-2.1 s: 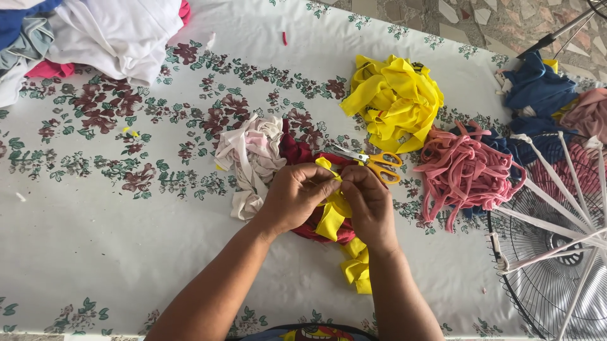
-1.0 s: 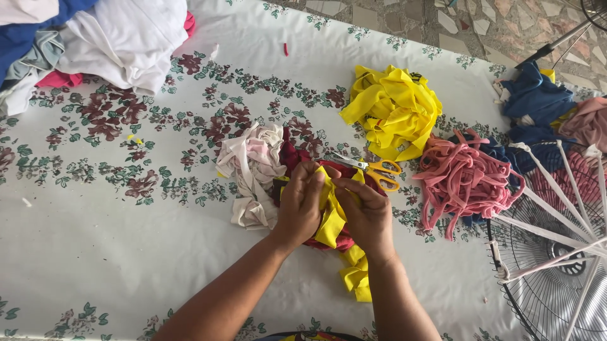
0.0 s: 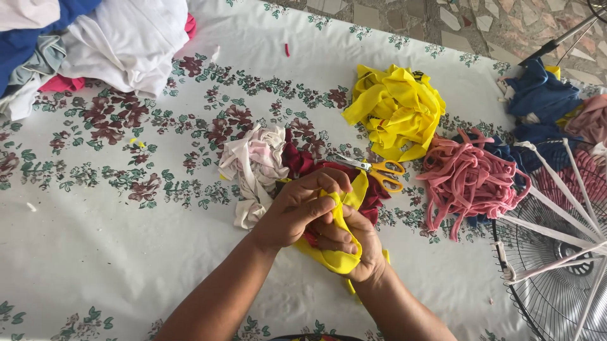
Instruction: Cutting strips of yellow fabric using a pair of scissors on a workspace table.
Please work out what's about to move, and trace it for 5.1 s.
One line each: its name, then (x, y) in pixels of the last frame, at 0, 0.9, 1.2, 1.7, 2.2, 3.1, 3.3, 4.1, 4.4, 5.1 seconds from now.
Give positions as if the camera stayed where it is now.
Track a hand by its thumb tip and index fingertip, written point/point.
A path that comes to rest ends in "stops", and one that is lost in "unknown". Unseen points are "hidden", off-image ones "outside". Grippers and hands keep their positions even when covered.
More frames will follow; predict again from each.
long yellow fabric strip: (340, 256) (343, 219) (327, 182) (336, 165) (322, 167) (327, 190) (328, 193) (333, 204) (334, 200) (331, 208)
left hand: (331, 200)/(331, 202) (301, 163)/(306, 167) (244, 142)/(248, 144) (219, 136)/(222, 140) (256, 141)/(260, 148) (327, 177)/(328, 178) (329, 179)/(329, 182) (334, 191)/(331, 188) (313, 177)/(312, 175) (329, 189)/(329, 187)
right hand: (342, 203)/(332, 217) (370, 187)/(365, 203) (384, 173)/(389, 189) (444, 134)/(442, 154) (374, 165)/(361, 162) (332, 192)/(335, 175) (342, 188)/(335, 188) (340, 191)/(337, 191) (343, 188)/(339, 185) (335, 194)/(333, 193)

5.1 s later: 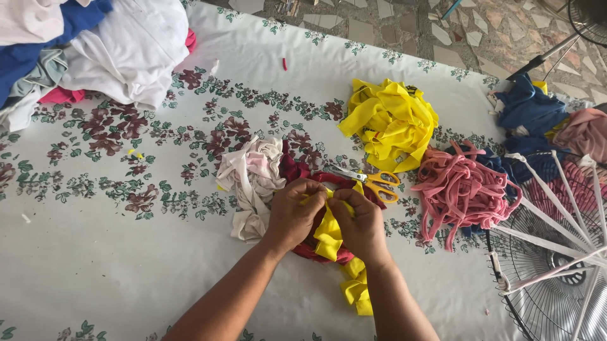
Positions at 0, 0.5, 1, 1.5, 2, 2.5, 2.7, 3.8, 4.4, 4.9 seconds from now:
long yellow fabric strip: (328, 216) (329, 217) (331, 186) (271, 181) stops
yellow fabric strip: (328, 247) (328, 247) (328, 247) (328, 247) (343, 217) (351, 190) (351, 194) (333, 219) (329, 217) (328, 216)
left hand: (326, 198)/(326, 195) (337, 206)/(337, 203) (284, 165)/(288, 167) (319, 189)/(322, 193) (320, 185)/(320, 189) (309, 178)/(304, 182) (306, 176)/(298, 179) (333, 200)/(325, 194) (317, 191)/(311, 189) (318, 189)/(311, 189)
right hand: (332, 202)/(330, 202) (344, 200)/(339, 202) (330, 118)/(325, 114) (356, 173)/(359, 156) (367, 175)/(363, 176) (372, 174)/(374, 171) (375, 176)/(374, 177) (335, 200)/(341, 196) (335, 194)/(330, 186) (332, 197)/(329, 193)

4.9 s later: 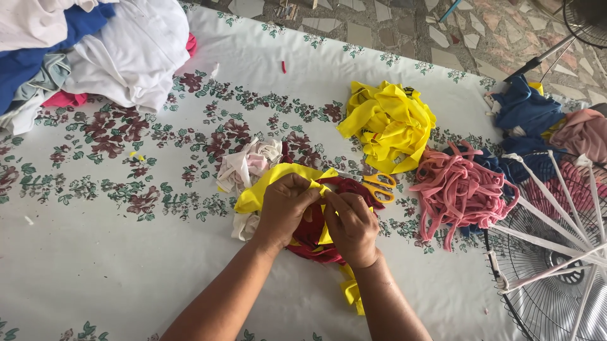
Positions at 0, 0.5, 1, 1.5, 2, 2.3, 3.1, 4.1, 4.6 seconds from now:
left hand: (318, 190)/(311, 190) (316, 189)/(305, 190) (322, 202)/(314, 198) (326, 199)/(317, 197) (326, 206)/(317, 203) (326, 200)/(315, 200) stops
right hand: (332, 198)/(328, 193) (325, 197)/(321, 188) (329, 205)/(329, 198) (338, 199)/(338, 198) (337, 204)/(338, 198) (337, 202)/(336, 198) (341, 200)/(350, 184) (334, 201)/(337, 196) (334, 202)/(337, 190)

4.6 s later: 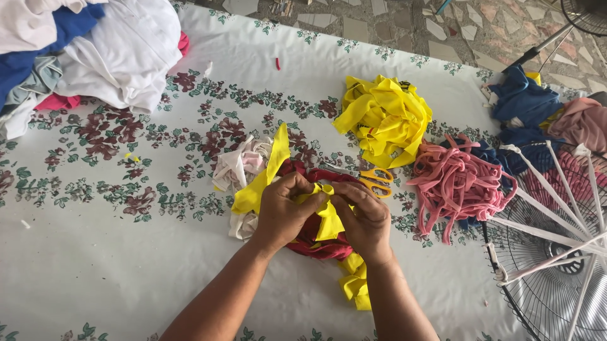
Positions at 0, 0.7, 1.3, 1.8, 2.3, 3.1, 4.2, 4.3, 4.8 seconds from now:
right hand: (331, 199)/(333, 187) (331, 199)/(332, 194) (334, 197)/(332, 190) (334, 200)/(335, 194) (331, 203)/(339, 188) (332, 198)/(335, 191) (333, 185)/(330, 182) (332, 190)/(329, 189) (335, 207)/(322, 198)

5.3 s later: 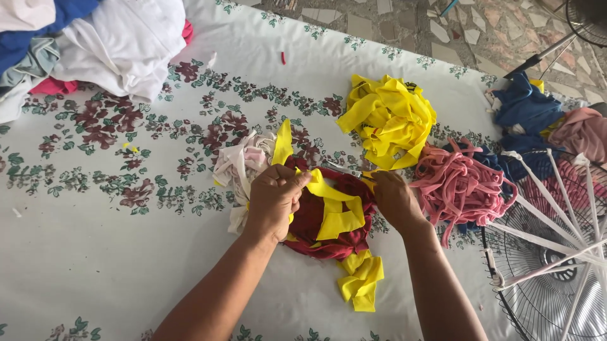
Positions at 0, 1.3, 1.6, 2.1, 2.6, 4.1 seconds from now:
orange-handled scissors: (370, 181) (315, 218) (316, 217) (319, 217) (319, 215) (339, 185)
yellow fabric strip: (341, 204) (325, 197) (325, 197) (328, 197) (329, 200) (328, 221)
right hand: (377, 186)/(373, 174) (299, 237)/(307, 222) (303, 237)/(306, 225) (300, 236)/(306, 218) (302, 231)/(312, 226) (343, 202)/(348, 171)

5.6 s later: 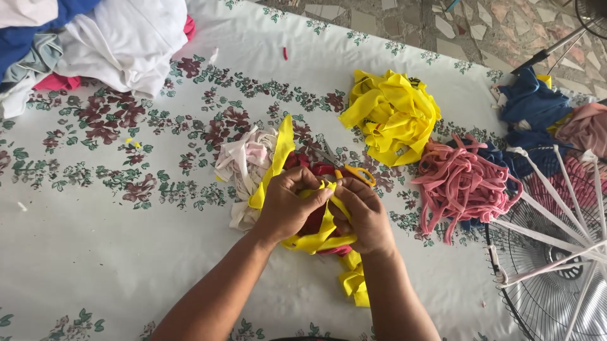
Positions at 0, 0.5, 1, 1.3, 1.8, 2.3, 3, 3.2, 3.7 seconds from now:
left hand: (326, 197)/(317, 193) (327, 183)/(323, 183) (329, 188)/(333, 188) (334, 197)/(337, 193) (340, 201)/(346, 195) (335, 200)/(340, 199) (335, 200)/(333, 204) (320, 186)/(327, 192) (334, 193)/(333, 180)
right hand: (340, 188)/(335, 188) (344, 188)/(343, 188) (339, 197)/(341, 194) (343, 195)/(346, 189) (356, 192)/(353, 191) (348, 205)/(347, 198) (340, 212)/(336, 207) (342, 210)/(335, 205) (344, 208)/(342, 202)

